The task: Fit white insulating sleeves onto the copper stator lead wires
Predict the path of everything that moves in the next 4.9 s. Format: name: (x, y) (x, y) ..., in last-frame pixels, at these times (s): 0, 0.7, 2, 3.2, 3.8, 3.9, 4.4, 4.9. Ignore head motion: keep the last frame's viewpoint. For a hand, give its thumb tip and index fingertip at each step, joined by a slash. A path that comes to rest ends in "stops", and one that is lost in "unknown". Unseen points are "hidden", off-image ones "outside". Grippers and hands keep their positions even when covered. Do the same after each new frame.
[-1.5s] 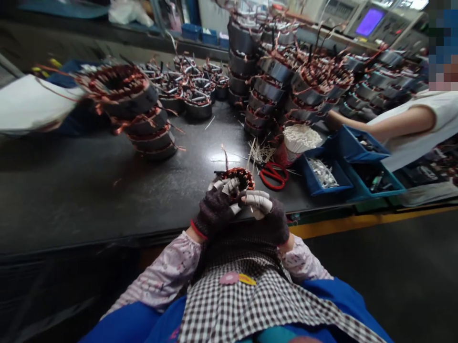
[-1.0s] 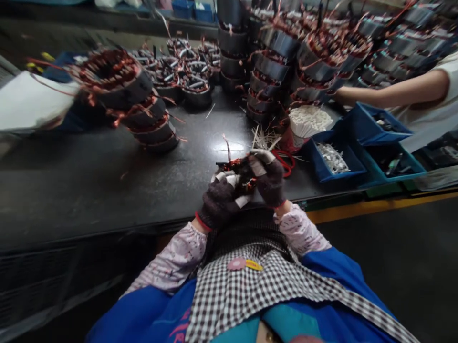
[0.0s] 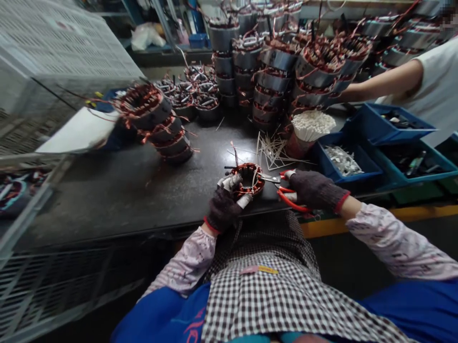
copper-wound stator: (247, 180) (250, 180) (231, 145) stops
copper-wound stator: (145, 106) (145, 106) (141, 111) (240, 184) (242, 182) stops
red-handled scissors: (286, 189) (287, 193) (277, 174) (287, 172) stops
thin white sleeve: hidden hidden hidden hidden hidden hidden (279, 175) (258, 204)
left hand: (244, 194)/(241, 177) (247, 197)/(241, 174) (166, 102)/(143, 109) (239, 190)/(242, 182) (237, 194)/(243, 193) (241, 196)/(247, 192) (246, 194)/(248, 191) (242, 192)/(242, 183)
right hand: (281, 192)/(286, 184) (283, 201)/(281, 183) (280, 170)/(282, 167) (249, 196)/(244, 186) (315, 139)/(319, 140) (312, 135)/(316, 135) (291, 197)/(284, 195) (267, 215)/(258, 210)

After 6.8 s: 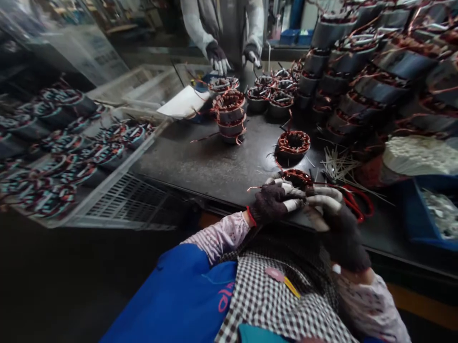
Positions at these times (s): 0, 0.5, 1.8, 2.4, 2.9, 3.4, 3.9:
thin white sleeve: (303, 199) (313, 203) hidden hidden hidden hidden hidden
thin white sleeve: hidden hidden (440, 174) (312, 215) (306, 206) (310, 206) (304, 202)
left hand: (301, 204)/(305, 202) (296, 207)/(300, 205) (294, 201)/(297, 203) (291, 195)/(295, 191) (291, 191)/(292, 186) (295, 195)/(297, 195) (294, 195)/(298, 196)
right hand: (309, 204)/(302, 202) (310, 192)/(312, 198) (419, 172)/(407, 165) (319, 244)/(311, 237) (304, 208)/(302, 201) (307, 208)/(305, 203) (299, 202)/(301, 203)

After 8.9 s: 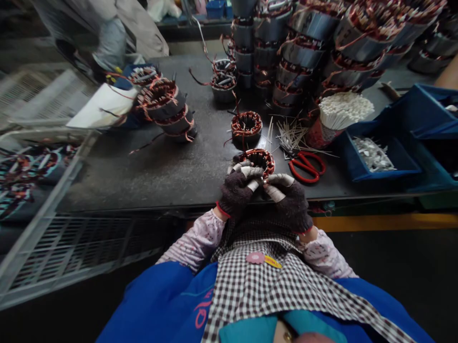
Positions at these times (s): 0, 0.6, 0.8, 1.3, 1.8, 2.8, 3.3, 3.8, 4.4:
copper-wound stator: (256, 167) (257, 167) (256, 166) (260, 171) (259, 173) (261, 170) (261, 172) (260, 171) (247, 118)
red-handled scissors: (304, 165) (304, 165) (304, 165) (304, 165) (304, 165) (308, 183) (307, 176) (309, 181) (299, 158)
thin white sleeve: (263, 182) (264, 180) (263, 180) (267, 188) (282, 170) (269, 168) (270, 170) hidden hidden
left hand: (258, 178)/(261, 174) (259, 181)/(261, 178) (259, 180)/(263, 176) (256, 188)/(262, 182) (264, 184)/(267, 183) (250, 191)/(250, 169) (249, 191)/(247, 169) (250, 186)/(249, 160) (253, 135)/(249, 118)
right hand: (261, 186)/(262, 185) (265, 179)/(260, 177) (262, 180)/(258, 181) (266, 176)/(269, 178) (293, 158)/(291, 155) (295, 185)/(302, 184) (296, 182)/(300, 176) (298, 178)/(303, 173) (299, 159)/(303, 153)

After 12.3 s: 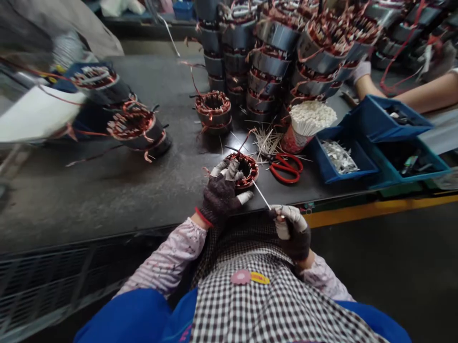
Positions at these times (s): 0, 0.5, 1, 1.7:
thin white sleeve: (261, 194) (258, 185) (251, 177) (250, 182)
right hand: (273, 215)/(269, 212) (258, 190)/(255, 188) (247, 181)/(250, 182) (246, 182)/(249, 183)

